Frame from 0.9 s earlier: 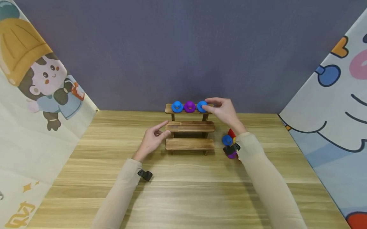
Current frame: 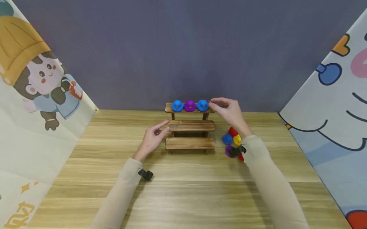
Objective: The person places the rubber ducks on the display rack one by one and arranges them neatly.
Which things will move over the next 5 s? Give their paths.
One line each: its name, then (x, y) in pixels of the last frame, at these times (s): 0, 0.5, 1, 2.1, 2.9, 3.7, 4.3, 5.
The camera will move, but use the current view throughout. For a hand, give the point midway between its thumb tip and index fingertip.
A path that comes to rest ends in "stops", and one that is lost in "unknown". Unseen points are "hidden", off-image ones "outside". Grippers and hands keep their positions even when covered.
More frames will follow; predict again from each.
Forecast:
red rubber duck: (241, 158) (241, 158) (241, 158) (241, 158) (244, 156) (243, 156) (243, 150) (241, 146)
right hand: (212, 103) (225, 108) (234, 122) (245, 146) (248, 151) (248, 156) (248, 149) (246, 145)

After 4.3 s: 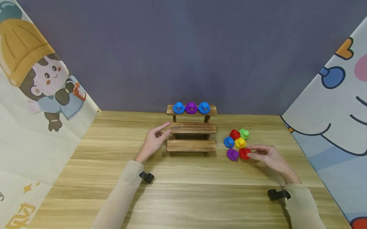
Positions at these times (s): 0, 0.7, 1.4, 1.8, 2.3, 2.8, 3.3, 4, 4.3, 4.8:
red rubber duck: (245, 153) (243, 149) (238, 145) (235, 143) (231, 141) (226, 137) (224, 135) (217, 132) (213, 131) (209, 129)
right hand: (250, 152) (248, 148) (244, 144) (240, 141) (236, 139) (232, 136) (228, 134) (221, 131) (217, 129) (213, 127)

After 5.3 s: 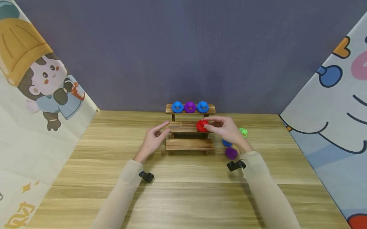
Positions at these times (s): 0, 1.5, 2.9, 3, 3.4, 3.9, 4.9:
red rubber duck: (202, 126) (183, 125) (179, 125) stops
right hand: (206, 124) (185, 123) (179, 121) (180, 122) (186, 122) (196, 122) (219, 123)

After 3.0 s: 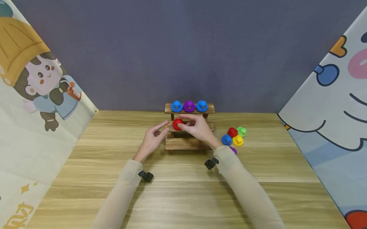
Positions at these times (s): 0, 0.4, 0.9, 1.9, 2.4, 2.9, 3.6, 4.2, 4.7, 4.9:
right hand: (179, 121) (186, 121) (195, 121) (218, 122) (229, 128) (239, 132) (241, 138) (241, 139) (242, 139) (244, 139)

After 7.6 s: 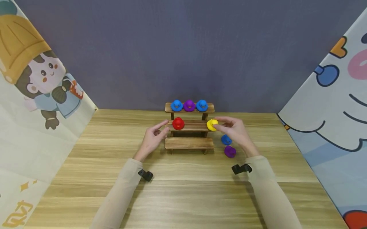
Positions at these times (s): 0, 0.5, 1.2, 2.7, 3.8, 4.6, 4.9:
yellow rubber duck: (212, 125) (205, 125) (196, 123) (191, 123) stops
right hand: (216, 123) (208, 122) (198, 121) (191, 121) (205, 118) (228, 118) (236, 119)

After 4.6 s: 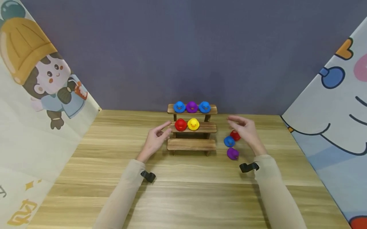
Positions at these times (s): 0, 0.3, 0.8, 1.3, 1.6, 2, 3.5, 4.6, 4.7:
green rubber duck: (244, 134) (244, 134) (244, 134) (243, 133) (243, 133) (244, 133) (244, 129) (233, 127) (232, 126)
right hand: (231, 119) (239, 121) (248, 126) (250, 130) (249, 131) (248, 132) (250, 128) (239, 126) (238, 126)

